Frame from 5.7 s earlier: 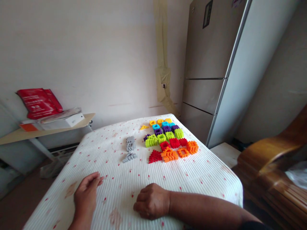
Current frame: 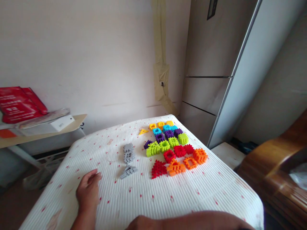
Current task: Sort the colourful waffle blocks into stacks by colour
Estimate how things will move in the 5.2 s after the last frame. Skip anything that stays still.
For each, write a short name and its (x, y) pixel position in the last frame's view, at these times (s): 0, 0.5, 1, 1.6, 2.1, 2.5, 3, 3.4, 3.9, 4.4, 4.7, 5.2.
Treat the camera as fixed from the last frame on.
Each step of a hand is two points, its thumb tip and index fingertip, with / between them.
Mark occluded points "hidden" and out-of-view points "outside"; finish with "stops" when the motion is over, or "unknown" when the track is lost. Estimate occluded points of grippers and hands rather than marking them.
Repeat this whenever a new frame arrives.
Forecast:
pile of colourful waffle blocks: (168, 147) (168, 147) (166, 149) (159, 160) (151, 169) (144, 176) (143, 174) (144, 171) (144, 178) (143, 184) (144, 189) (147, 189)
left hand: (101, 173)/(97, 170) (114, 158)/(111, 157) (135, 142)/(132, 138) (143, 143)/(140, 138) (131, 145)/(134, 143) (121, 148)/(123, 148) (105, 154)/(107, 153) (125, 144)/(124, 139) (127, 141)/(129, 138) (118, 146)/(123, 142) (119, 159)/(126, 156) (115, 176)/(118, 162)

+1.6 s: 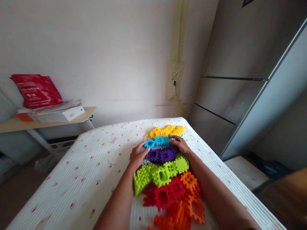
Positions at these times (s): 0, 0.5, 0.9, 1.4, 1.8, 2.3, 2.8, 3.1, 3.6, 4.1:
pile of colourful waffle blocks: (166, 172) (156, 182) (147, 190) (145, 186) (147, 181) (146, 191) (144, 202) (146, 211) (149, 209) (147, 209)
left hand: (149, 148)/(147, 142) (136, 150)/(139, 147) (124, 153)/(126, 152) (106, 156)/(108, 154) (129, 146)/(128, 140) (132, 144)/(134, 140) (121, 150)/(126, 145) (120, 169)/(128, 164) (112, 191)/(118, 171) (115, 212)/(115, 185)
right hand: (171, 141)/(169, 138) (154, 145)/(152, 143) (129, 158)/(128, 156) (175, 124)/(180, 122) (155, 130)/(158, 129) (131, 149)/(133, 146) (125, 170)/(123, 157) (129, 207)/(119, 183) outside/(189, 217) outside/(174, 214)

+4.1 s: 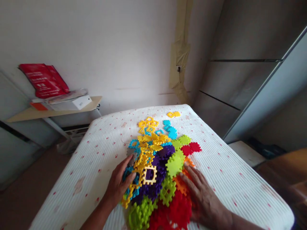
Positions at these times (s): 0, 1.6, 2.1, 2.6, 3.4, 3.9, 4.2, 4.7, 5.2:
pile of colourful waffle blocks: (157, 176) (155, 162) (155, 167) (153, 164) (149, 161) (149, 163) (148, 165) (147, 167) (145, 170)
left hand: (134, 174)/(131, 157) (144, 198)/(147, 176) unknown
right hand: (184, 212)/(181, 175) (166, 143)/(163, 133) (192, 156)/(191, 143) (167, 150)/(166, 138) (169, 116)/(170, 111) (154, 120)/(156, 116) (142, 128)/(141, 126) (130, 135)/(126, 135) (158, 154)/(152, 138)

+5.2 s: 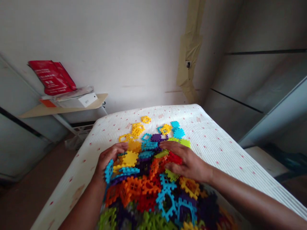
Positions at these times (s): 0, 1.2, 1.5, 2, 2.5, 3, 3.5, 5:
pile of colourful waffle blocks: (151, 182) (148, 177) (147, 180) (150, 171) (154, 165) (158, 167) (150, 179) (148, 183)
left hand: (117, 149)/(122, 152) (123, 156)/(129, 155) (126, 162)/(130, 161) (122, 149)/(125, 149) (139, 125)/(137, 119) (150, 126)/(150, 120) (136, 138)/(139, 137) (104, 150)/(107, 147)
right hand: (169, 170)/(161, 149) (182, 209)/(179, 175) (164, 186)/(163, 158) (171, 132)/(170, 125) (160, 127)/(159, 120) (152, 134)/(151, 127) (148, 134)/(145, 129) (182, 141)/(180, 136)

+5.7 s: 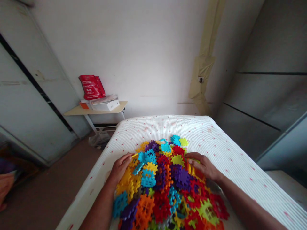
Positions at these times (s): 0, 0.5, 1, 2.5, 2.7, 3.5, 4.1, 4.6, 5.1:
yellow square waffle block: hidden hidden (160, 135) (205, 128) stops
yellow square waffle block: (150, 168) (150, 168) (150, 168) (150, 168) (150, 168) (150, 168) (150, 168) (152, 171) (150, 161)
left hand: (132, 157)/(134, 155) (124, 156)/(127, 155) (125, 157)/(127, 156) unknown
right hand: (190, 160)/(185, 158) (161, 141)/(159, 140) (160, 138)/(161, 132) (204, 129)/(207, 128) (203, 129)/(207, 128) (207, 140)/(208, 137) (205, 148)/(203, 147) stops

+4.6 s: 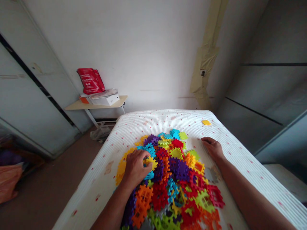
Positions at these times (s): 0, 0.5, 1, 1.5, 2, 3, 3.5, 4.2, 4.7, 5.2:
yellow square waffle block: (151, 164) (149, 154) (151, 160) (161, 157) (165, 158) (202, 120) (206, 120) (204, 121) (206, 122) (206, 122)
left hand: (148, 162)/(150, 159) (143, 154)/(141, 154) (147, 156)/(144, 152) (152, 159)/(150, 156) (154, 160)/(155, 162) (155, 160)/(155, 162) unknown
right hand: (203, 142)/(202, 141) (203, 140)/(201, 139) (154, 172)/(151, 153) (168, 152)/(167, 150) (172, 156)/(170, 149) (202, 126)/(200, 116) (210, 124)/(203, 119) (205, 126)/(201, 120) (224, 144)/(222, 137) (211, 152)/(207, 148)

